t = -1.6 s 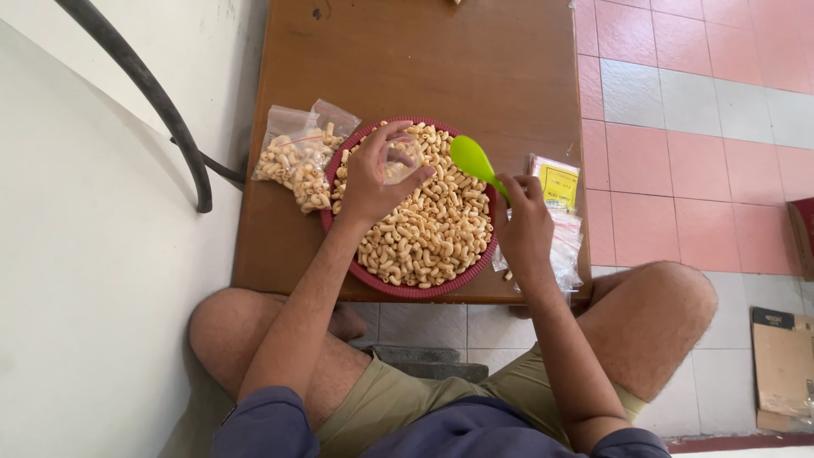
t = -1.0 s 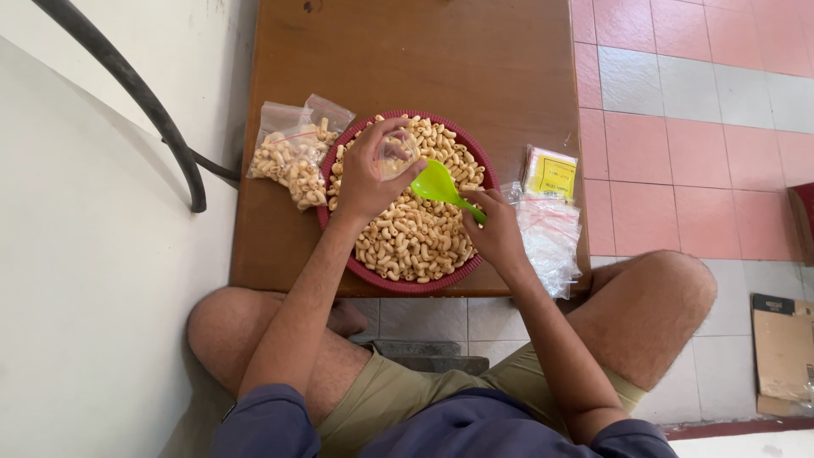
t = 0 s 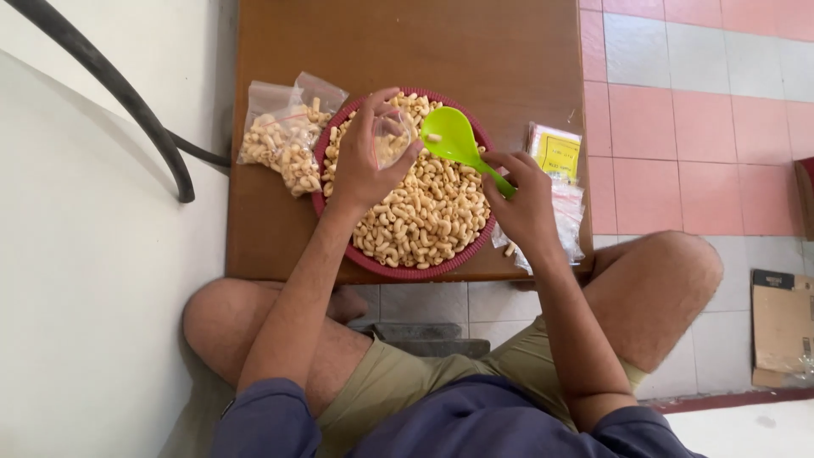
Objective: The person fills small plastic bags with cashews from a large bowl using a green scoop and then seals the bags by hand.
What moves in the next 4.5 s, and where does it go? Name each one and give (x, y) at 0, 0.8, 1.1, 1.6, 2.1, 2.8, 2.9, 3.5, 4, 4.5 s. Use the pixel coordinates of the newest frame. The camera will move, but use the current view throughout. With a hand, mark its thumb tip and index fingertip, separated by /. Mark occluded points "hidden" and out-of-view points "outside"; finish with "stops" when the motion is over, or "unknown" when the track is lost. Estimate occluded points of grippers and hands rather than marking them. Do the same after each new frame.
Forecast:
green plastic scoop: (455, 141) (464, 160) (447, 164) (444, 165) (455, 144) (443, 122) (436, 123) (445, 113) (444, 170) (440, 175)
left hand: (420, 145)/(395, 91) (424, 148)/(402, 92) (422, 150)/(401, 96) (424, 153)/(405, 96) stops
right hand: (487, 176)/(481, 157) (486, 184)/(481, 169) (469, 194)/(463, 174) (468, 191)/(461, 174) (486, 179)/(481, 160) (479, 166)/(476, 140) (475, 165)/(469, 142) (492, 162)/(478, 134) (470, 199)/(463, 179) (464, 202)/(456, 183)

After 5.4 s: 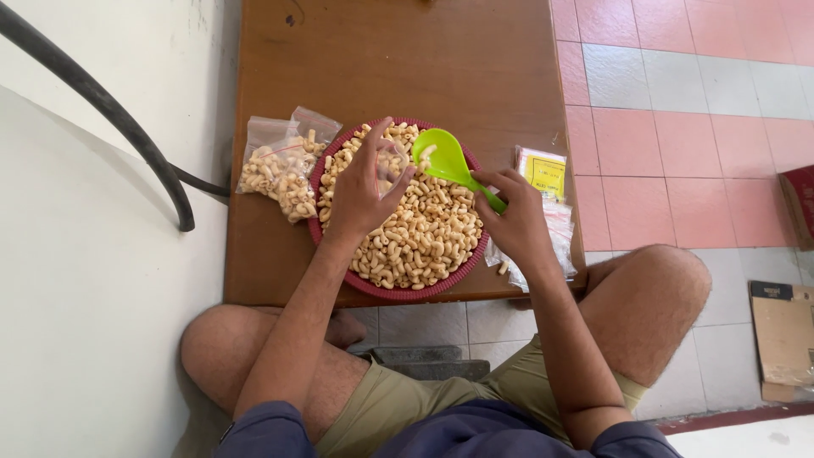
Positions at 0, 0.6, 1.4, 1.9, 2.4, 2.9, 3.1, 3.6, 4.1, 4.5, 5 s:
green plastic scoop: (446, 160) (441, 148) (440, 194) (436, 189) (432, 195) (444, 149) (419, 155) (454, 181) (447, 189) stops
right hand: (479, 195)/(471, 176) (478, 188)/(474, 163) (465, 216)/(461, 198) (459, 210)/(456, 194) (455, 218)/(446, 199) (479, 184)/(474, 160) (466, 192)/(455, 166) (479, 203)/(474, 188) (467, 206)/(467, 193) (461, 212)/(460, 195) (469, 211)/(467, 193)

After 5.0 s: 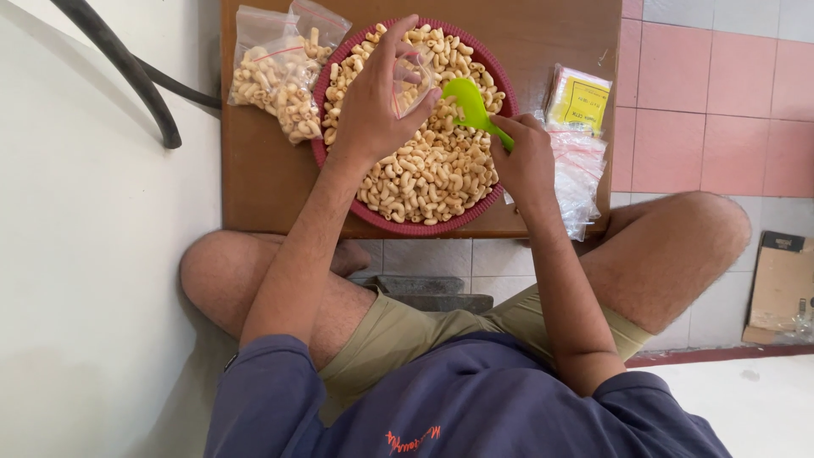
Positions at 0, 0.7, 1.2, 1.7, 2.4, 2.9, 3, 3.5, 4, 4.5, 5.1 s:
green plastic scoop: (471, 107) (484, 57) (455, 53) (474, 42) (457, 111) (465, 106) (471, 98) (459, 56) (487, 87) (458, 120) (483, 65)
small clear zip bag: (411, 84) (415, 84) (418, 85) (409, 77) (377, 60) (394, 70) (400, 69) (418, 85) (406, 79) stops
left hand: (439, 89)/(412, 21) (442, 94)/(417, 25) (444, 95)/(414, 24) (440, 86)/(407, 14) (417, 62)/(395, 18) (431, 76)/(409, 27) (434, 80)/(416, 31) (452, 100)/(422, 43) (441, 90)/(424, 42) (439, 91)/(426, 44) (444, 97)/(426, 49)
right hand: (494, 136)/(495, 114) (516, 108)/(517, 81) (501, 106)/(499, 75) (514, 100)/(518, 66) (486, 139)/(482, 116) (491, 137)/(491, 114) (497, 133)/(497, 110) (505, 110)/(504, 78) (513, 119)/(514, 98) (480, 149)/(478, 127) (513, 112)/(519, 85)

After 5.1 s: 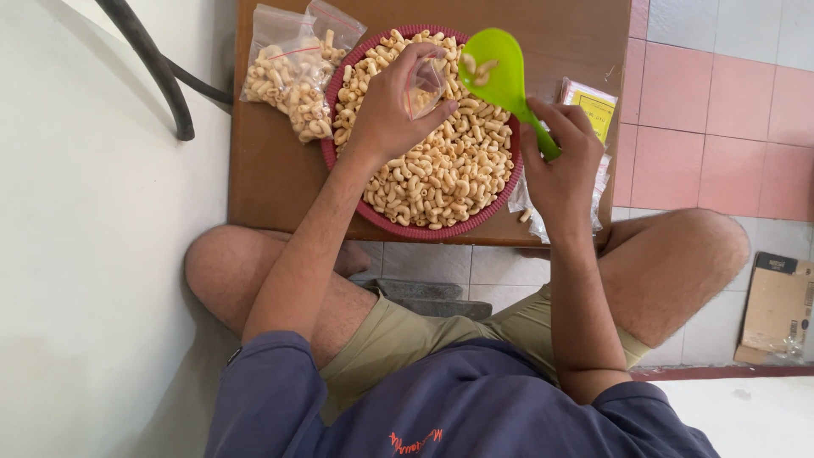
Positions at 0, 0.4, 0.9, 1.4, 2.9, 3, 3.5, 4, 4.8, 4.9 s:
green plastic scoop: (497, 75) (476, 66) (478, 128) (479, 114) (496, 109) (480, 120) (463, 127) (453, 132) (505, 53) (491, 49)
small clear zip bag: (426, 87) (423, 90) (419, 84) (422, 86) (401, 71) (398, 66) (401, 71) (408, 74) (425, 84) (426, 87)
left hand: (457, 104)/(442, 57) (457, 106)/(440, 57) (452, 97)/(438, 50) (455, 100)/(442, 58) (445, 78)/(428, 32) (439, 71)/(421, 23) (446, 79)/(431, 34) (449, 84)/(435, 40) (459, 98)/(445, 49) (461, 101)/(444, 52)
right hand: (524, 123)/(531, 96) (515, 118)/(519, 86) (503, 154)/(502, 134) (504, 148)/(505, 125) (521, 146)/(523, 121) (506, 147)/(504, 131) (490, 154)/(485, 135) (481, 161)/(475, 140) (538, 112)/(541, 78) (531, 112)/(534, 75)

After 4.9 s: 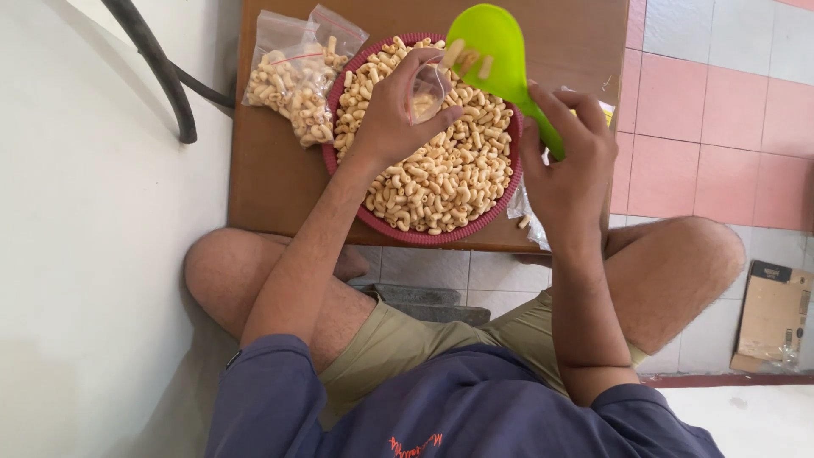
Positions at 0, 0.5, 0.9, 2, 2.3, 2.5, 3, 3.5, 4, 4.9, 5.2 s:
green plastic scoop: (493, 59) (456, 73) (450, 133) (474, 141) (483, 128) (464, 133) (494, 94) (481, 66) (501, 114) (483, 109) (497, 76)
small clear zip bag: (429, 94) (426, 97) (381, 60) (359, 50) (367, 54) (380, 62) (419, 87) (433, 99) (424, 85) (429, 91) (432, 94)
left hand: (463, 108)/(446, 61) (465, 109)/(446, 70) (421, 62)/(392, 8) (399, 47)/outside (406, 54)/outside (418, 65)/(384, 5) (451, 103)/(435, 56) (465, 123)/(450, 70) (456, 98)/(440, 57) (458, 108)/(447, 66) (460, 112)/(447, 69)
right hand: (532, 120)/(535, 84) (504, 124)/(496, 95) (492, 172)/(481, 146) (507, 169)/(503, 144) (508, 158)/(504, 141) (491, 161)/(485, 148) (526, 140)/(515, 121) (521, 125)/(516, 97) (524, 148)/(520, 134) (511, 142)/(504, 130) (533, 130)/(522, 107)

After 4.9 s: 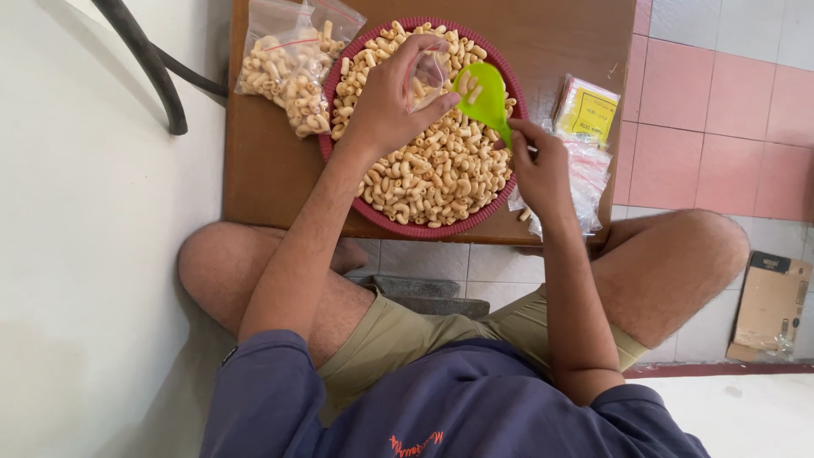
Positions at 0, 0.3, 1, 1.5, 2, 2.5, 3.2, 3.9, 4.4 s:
green plastic scoop: (485, 98) (500, 64) (508, 67) (462, 122) (464, 118) (517, 45) (546, 38) (463, 120) (448, 128)
small clear zip bag: (429, 80) (432, 83) (428, 80) (425, 78) (432, 74) (435, 84) (448, 73) (441, 57) (435, 64)
left hand: (459, 98)/(448, 53) (461, 102)/(448, 56) (459, 101)/(447, 52) (455, 95)/(444, 47) (467, 89)/(452, 41) (468, 94)/(449, 48) (489, 89)/(468, 40) (476, 63)/(448, 22) (466, 71)/(444, 26)
right hand: (513, 134)/(506, 120) (537, 122)/(526, 97) (532, 121)/(534, 96) (492, 146)/(484, 136) (496, 141)/(479, 136) (572, 95)/(548, 82) (583, 99)/(575, 65) (495, 138)/(483, 139) (483, 146)/(469, 136)

